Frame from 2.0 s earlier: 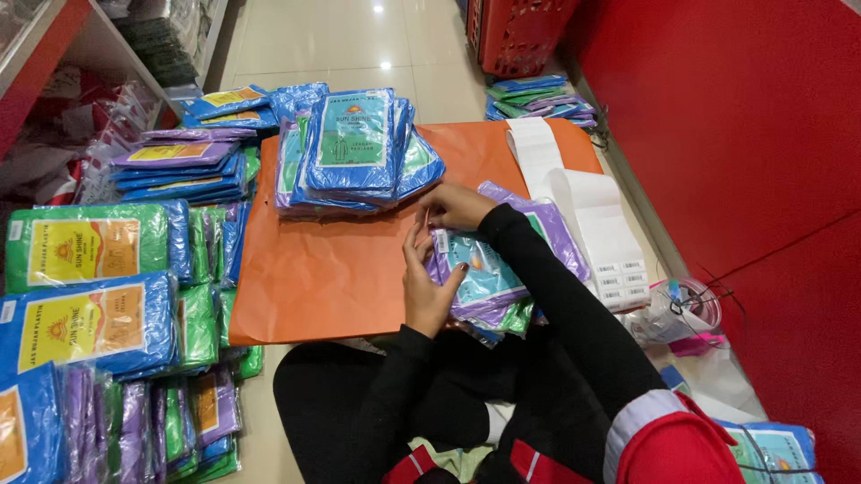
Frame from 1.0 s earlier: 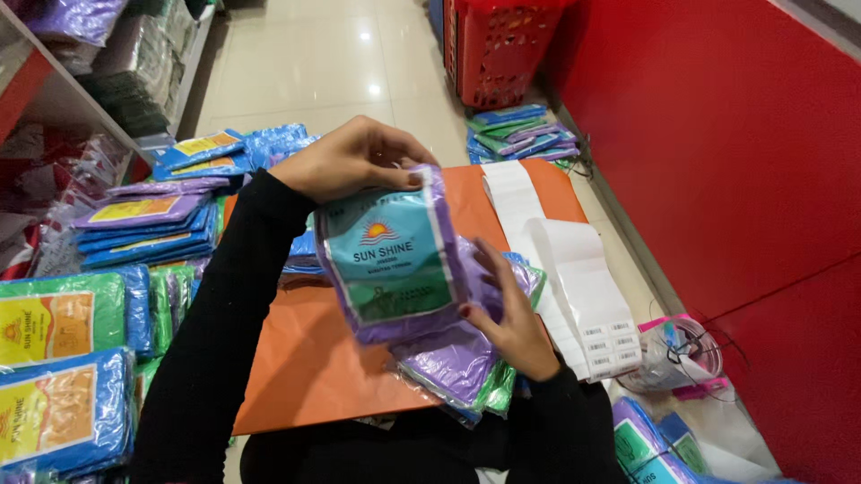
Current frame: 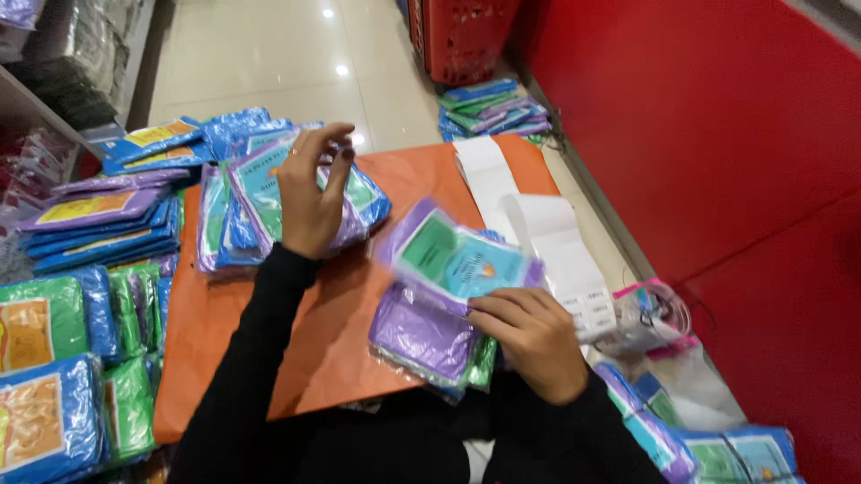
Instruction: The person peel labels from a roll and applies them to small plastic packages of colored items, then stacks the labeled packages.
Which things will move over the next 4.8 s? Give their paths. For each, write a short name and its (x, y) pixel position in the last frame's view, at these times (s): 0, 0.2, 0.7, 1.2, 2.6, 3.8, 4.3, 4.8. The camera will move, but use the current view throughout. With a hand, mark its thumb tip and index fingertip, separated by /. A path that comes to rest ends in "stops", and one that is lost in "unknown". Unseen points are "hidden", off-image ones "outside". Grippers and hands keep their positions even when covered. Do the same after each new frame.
purple raincoat packet: (457, 262) (448, 287) (439, 291) (439, 291) (439, 291) (273, 189) (278, 198) (278, 198)
left hand: (346, 148)/(353, 131) (401, 254)/(400, 230) (585, 334)/(538, 298) (606, 269)/(599, 255) (492, 306)/(468, 268) (266, 201)/(229, 183) (561, 361)/(545, 306) (580, 282)/(577, 284)
right hand: (475, 321)/(468, 315) (516, 327)/(506, 327) (603, 304)/(624, 266) (634, 297)/(648, 287) (471, 252)/(510, 238) (508, 292)/(528, 281) (601, 314)/(635, 283) (618, 312)/(621, 308)

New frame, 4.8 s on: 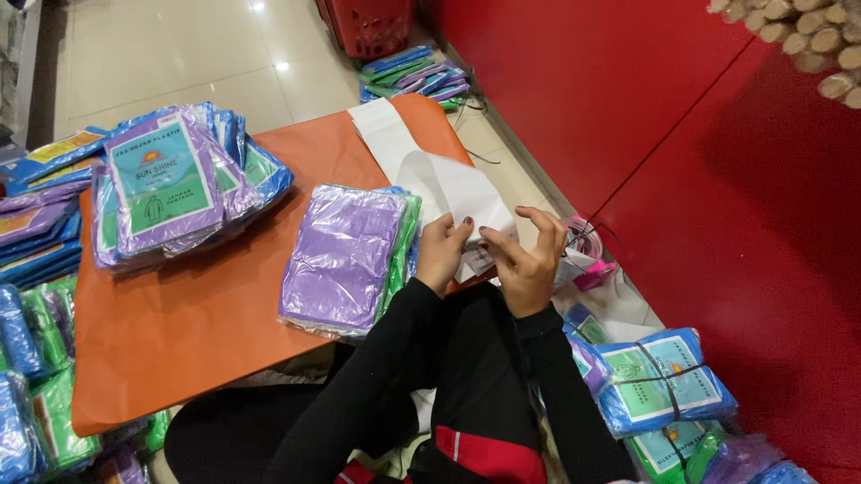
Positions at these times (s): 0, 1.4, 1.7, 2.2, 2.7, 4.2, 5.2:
white label strip: (444, 191) (412, 206) stops
purple raincoat packet: (342, 258) (327, 247) (355, 267) (167, 170) stops
green raincoat packet: (402, 249) hidden hidden hidden hidden (350, 264) (313, 271)
left hand: (469, 221)/(470, 224) (252, 285)/(256, 250) (276, 285)/(259, 242) (387, 249)/(355, 211) (388, 251)/(362, 223) (339, 249)/(299, 215) (336, 352)/(351, 353)
right hand: (485, 236)/(483, 231) (425, 323)/(439, 308) (420, 280)/(425, 270) (384, 207)/(393, 212) (390, 224)/(405, 212) (424, 289)/(426, 270) (382, 257)/(406, 196)

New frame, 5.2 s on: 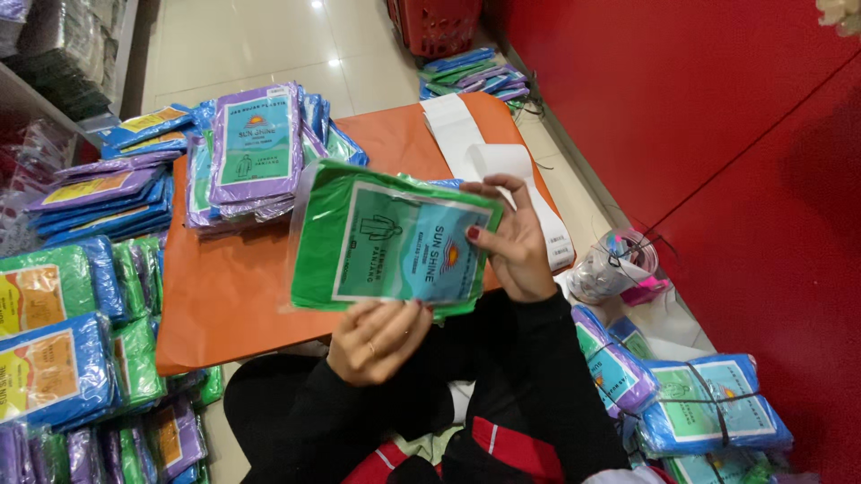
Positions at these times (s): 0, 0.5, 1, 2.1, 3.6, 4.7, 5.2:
white label strip: (504, 168) (504, 168) (525, 187) (506, 191) (506, 191) (506, 191) (517, 183)
green raincoat packet: (397, 242) (394, 241) (390, 249) (390, 249) (391, 260) (272, 140) (272, 140)
left hand: (420, 317)/(432, 320) (483, 271)/(456, 219) (555, 216)/(547, 220) (430, 235)/(402, 188) (370, 237)/(335, 224) (379, 126)/(345, 90) (530, 211)/(512, 197)
right hand: (469, 233)/(494, 179) (546, 162)/(557, 144) (565, 230)/(575, 210) (526, 211)/(534, 201) (410, 265)/(429, 242) (560, 232)/(578, 220) (547, 235)/(554, 213)

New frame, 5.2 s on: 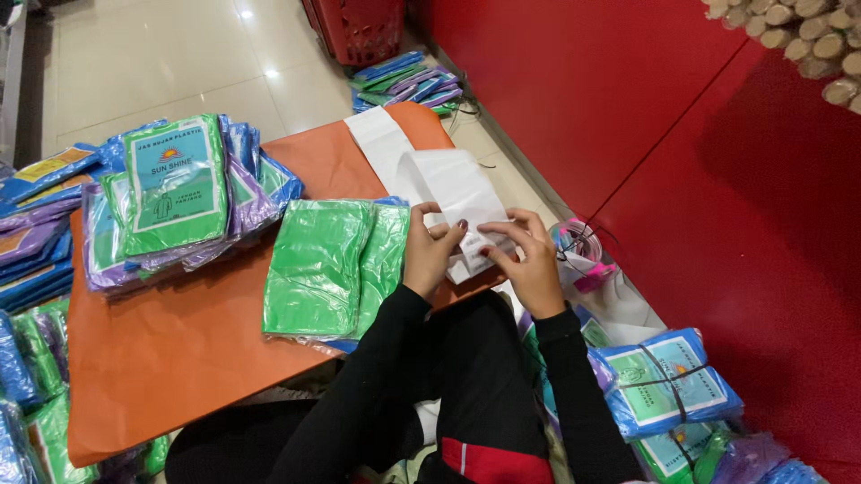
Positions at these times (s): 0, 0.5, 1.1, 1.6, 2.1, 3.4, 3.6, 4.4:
green raincoat packet: (318, 269) (318, 269) (312, 272) (311, 278) (249, 228) (317, 293) (317, 293) (218, 206)
left hand: (462, 224)/(443, 210) (467, 220)/(449, 204) (361, 266)/(338, 255) (337, 253)/(338, 266) (223, 218)/(185, 250) (366, 279)/(330, 253) (366, 273)/(322, 253) (139, 174)/(139, 168)
right hand: (479, 249)/(482, 226) (490, 238)/(490, 238) (491, 335)/(502, 322) (384, 357)/(407, 314) (340, 292)/(394, 251) (318, 242)/(339, 219) (361, 222)/(356, 206) (347, 230)/(358, 216)

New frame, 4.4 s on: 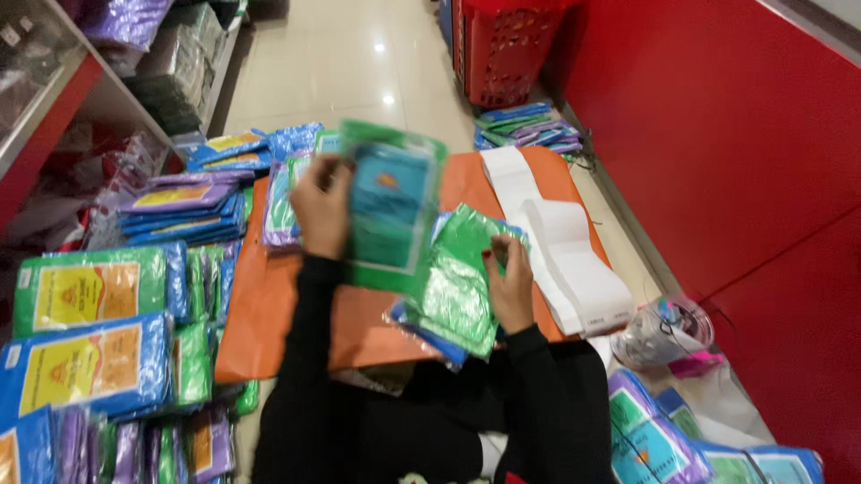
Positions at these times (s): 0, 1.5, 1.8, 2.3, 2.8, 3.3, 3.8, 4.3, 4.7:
green raincoat packet: (390, 204) (338, 180) stops
green raincoat packet: (460, 280) (460, 280) (460, 280) (461, 295) (461, 300) (456, 305) (461, 320) (415, 250) (458, 329)
left hand: (347, 168)/(349, 162) (611, 277)/(605, 281) (606, 265)/(588, 270) (505, 322)/(482, 284) (494, 333)/(478, 293) (470, 321)/(467, 320) (464, 372)/(458, 302) (405, 263)/(404, 247) (451, 319)/(447, 291)
right hand: (484, 250)/(493, 240) (643, 299)/(648, 291) (620, 345)/(623, 342) (552, 344)/(559, 339) (541, 337)/(551, 330) (570, 354)/(579, 346) (510, 337)/(538, 294) (502, 294)/(529, 254) (479, 258)/(481, 255)

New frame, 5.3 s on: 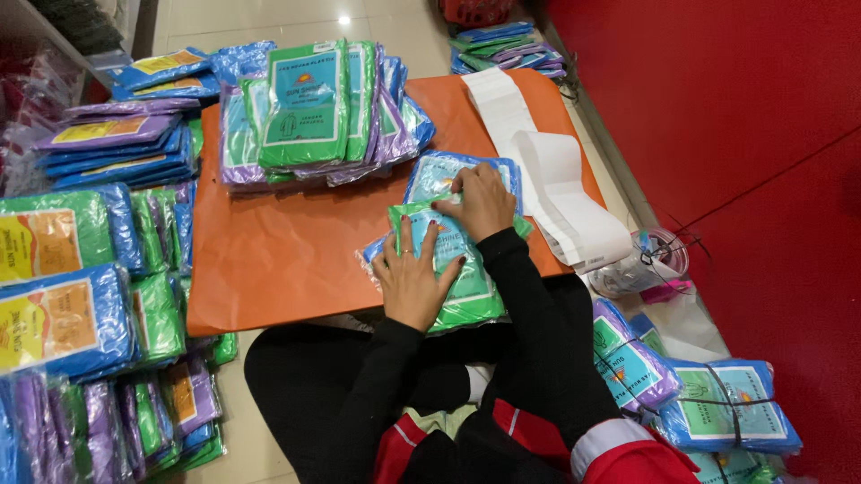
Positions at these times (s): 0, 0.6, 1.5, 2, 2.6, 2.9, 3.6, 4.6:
white label strip: (557, 181) (557, 181) (556, 173) (559, 180) (570, 165) (573, 160) (575, 160) (580, 183)
green raincoat packet: (447, 266) (425, 224) (311, 95) stops
left hand: (463, 261)/(433, 228) (398, 203)/(399, 188) (415, 128)/(409, 67) (601, 226)/(572, 220) (605, 199)/(593, 206) (599, 196)/(592, 194) (603, 206)/(597, 197) (518, 281)/(500, 225)
right hand: (436, 204)/(459, 194) (491, 190)/(493, 170) (576, 217)/(596, 202) (624, 221)/(634, 215) (617, 231)/(636, 213) (616, 232)/(631, 219) (613, 235)/(625, 230) (605, 315)/(613, 316)

